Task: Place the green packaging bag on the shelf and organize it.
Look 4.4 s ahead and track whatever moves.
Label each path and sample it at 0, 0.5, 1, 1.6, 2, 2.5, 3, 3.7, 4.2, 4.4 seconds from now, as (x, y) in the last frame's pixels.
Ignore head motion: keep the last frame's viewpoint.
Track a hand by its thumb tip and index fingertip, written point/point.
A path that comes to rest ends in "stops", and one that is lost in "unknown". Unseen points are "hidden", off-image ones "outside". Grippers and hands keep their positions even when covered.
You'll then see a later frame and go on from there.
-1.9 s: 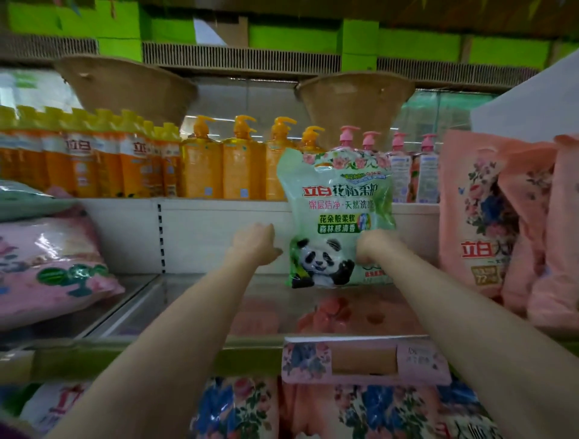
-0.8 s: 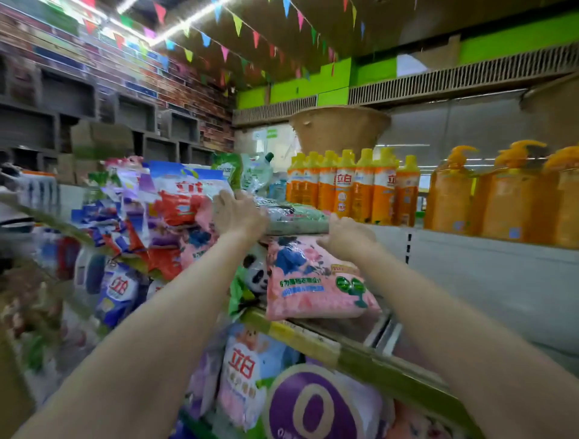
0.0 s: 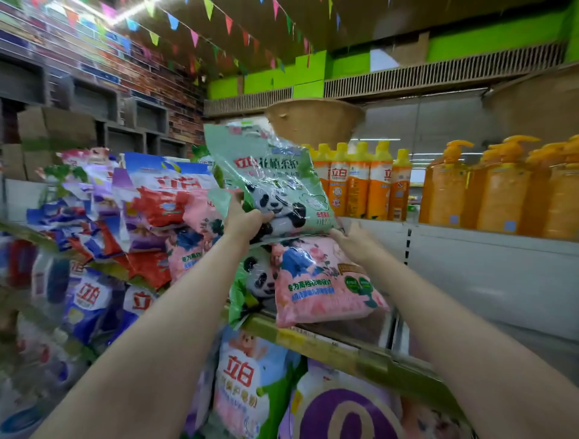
green panda detergent bag: (273, 186) (386, 188) outside outside outside outside outside outside stops
left hand: (280, 214)/(252, 203) (343, 219)/(337, 199) outside/(575, 266) outside outside outside outside outside outside/(551, 250) (491, 295)/(456, 244)
right hand: (330, 229)/(345, 224) (408, 243)/(411, 240) outside outside outside outside outside outside outside (564, 302)/(563, 263)

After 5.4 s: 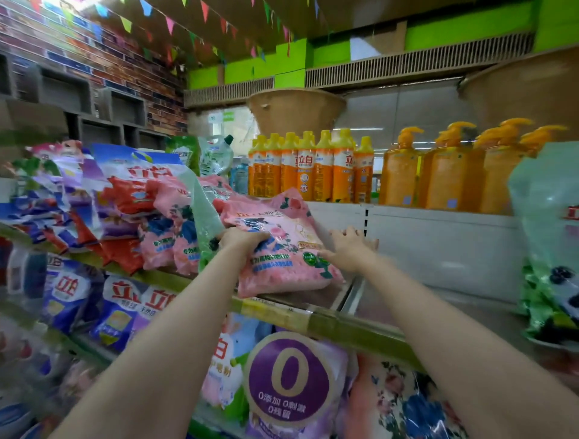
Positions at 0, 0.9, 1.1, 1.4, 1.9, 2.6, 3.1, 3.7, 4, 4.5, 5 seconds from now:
green panda detergent bag: (204, 217) (204, 217) (204, 217) (204, 217) (204, 217) (238, 227) (236, 219) (312, 178) (434, 196) outside outside
pink spouted soap powder pouch: (279, 246) (390, 202) (415, 208) (423, 222) (422, 220) (407, 222) stops
left hand: (272, 234)/(245, 240) (349, 206)/(337, 194) (366, 222)/(366, 215) (382, 229)/(373, 228) (359, 236)/(344, 226) (223, 222)/(187, 201) (215, 231)/(211, 230) (264, 177)/(264, 175) (367, 189)/(366, 192) outside outside/(550, 283)
right hand: (317, 251)/(330, 235) (406, 220)/(417, 217) (428, 223)/(454, 223) (442, 242)/(457, 235) (419, 232)/(432, 215) (277, 228)/(278, 210) (270, 241)/(282, 226) (346, 220)/(353, 234) (474, 238)/(478, 248) outside outside

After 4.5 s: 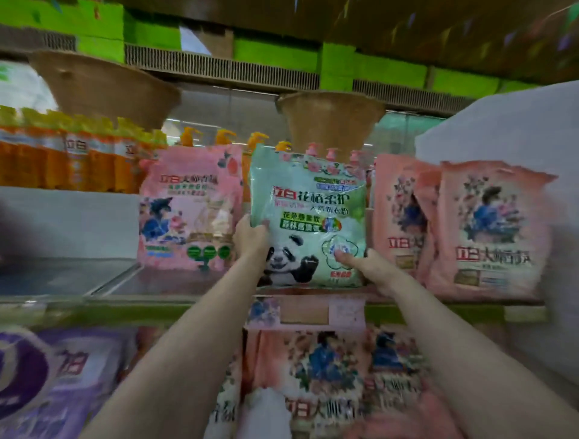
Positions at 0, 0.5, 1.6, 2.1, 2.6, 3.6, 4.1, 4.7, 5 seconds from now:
pink spouted soap powder pouch: outside outside outside outside outside (2, 184) (158, 209) (168, 208) (165, 206)
left hand: (264, 220)/(264, 219) (272, 237)/(256, 243) outside outside outside (11, 214)/outside (158, 228)/(155, 224) (160, 236)/(137, 226) (110, 245)/(104, 225)
right hand: (325, 248)/(336, 252) (329, 268)/(339, 254) outside/(17, 216) outside outside (78, 229)/(101, 221) (188, 250)/(203, 237) (206, 247)/(233, 235) (164, 245)/(173, 226)

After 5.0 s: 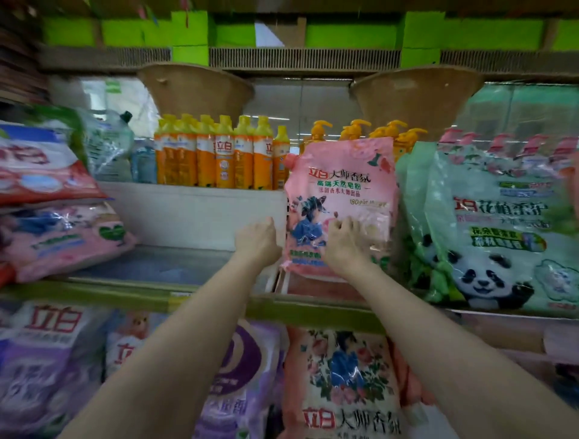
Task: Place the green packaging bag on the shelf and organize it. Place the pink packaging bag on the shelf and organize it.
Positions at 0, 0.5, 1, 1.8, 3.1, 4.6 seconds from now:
pink spouted soap powder pouch: (63, 240) (63, 240) (63, 240) (63, 240) (63, 240) (67, 197)
red, white and blue detergent bag: (41, 167) (41, 167) outside (63, 149) (226, 212) (221, 208)
left hand: (278, 243)/(269, 223) (125, 236)/(94, 217) outside (24, 172)/(21, 166) (176, 223)/(168, 211) (66, 201)/(45, 216)
right hand: (329, 245)/(334, 225) (171, 238)/(189, 211) (67, 215)/(92, 185) (93, 181)/(116, 182) (231, 215)/(236, 201) (115, 218)/(146, 223)

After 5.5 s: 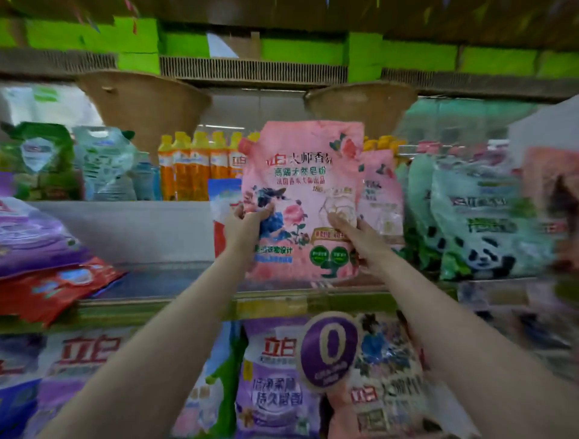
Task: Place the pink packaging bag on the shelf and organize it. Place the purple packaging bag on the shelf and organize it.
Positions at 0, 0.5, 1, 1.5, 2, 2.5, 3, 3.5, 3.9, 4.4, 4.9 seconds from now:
pink spouted soap powder pouch: (303, 201) (372, 214) (370, 214) (374, 212) (368, 217) stops
purple and white soap powder bag: (32, 231) (32, 231) (32, 231) (32, 231) (32, 231) (32, 231) outside (55, 218) (160, 199) (154, 220) (146, 216)
left hand: (272, 208)/(261, 209) (350, 229)/(342, 221) (353, 230)/(332, 225) (322, 253)/(304, 240) (146, 281)/(108, 269) outside (17, 246)/outside (24, 240)/(1, 237) (123, 224)/(113, 217) (130, 234)/(129, 238) (57, 230)/(60, 230)
right hand: (325, 212)/(333, 214) (397, 233)/(396, 229) (396, 232)/(392, 229) (378, 235)/(389, 218) (221, 275)/(226, 242) (46, 278)/(66, 242) (80, 256)/(96, 231) (109, 237)/(131, 239) (162, 227)/(183, 216) (167, 240)/(179, 240) (124, 240)/(136, 240)

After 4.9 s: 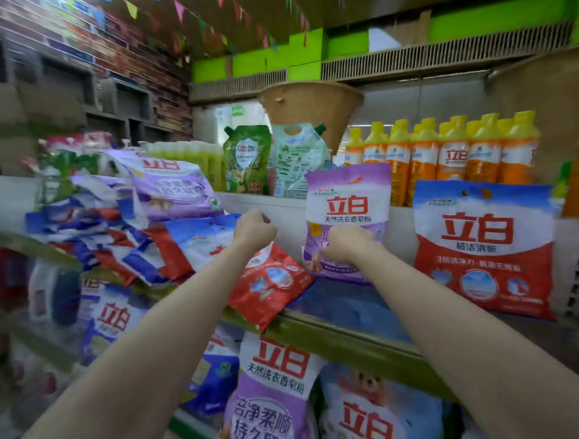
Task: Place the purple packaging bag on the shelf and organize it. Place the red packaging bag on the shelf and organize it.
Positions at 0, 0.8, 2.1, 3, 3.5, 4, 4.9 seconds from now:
red, white and blue detergent bag: (244, 267) (248, 261) (473, 223) (485, 251) (483, 247) (465, 248) (465, 248)
left hand: (268, 228)/(269, 227) (203, 207)/(200, 210) (425, 263)/(428, 240) (442, 275)/(422, 265) (428, 273)/(415, 268) (261, 240)/(254, 236) (172, 202)/(142, 198)
right hand: (322, 246)/(332, 247) (259, 248)/(271, 238) (521, 221)/(522, 224) (549, 276)/(571, 280) (496, 287)/(509, 282) (313, 256)/(319, 242) (254, 235)/(263, 229)

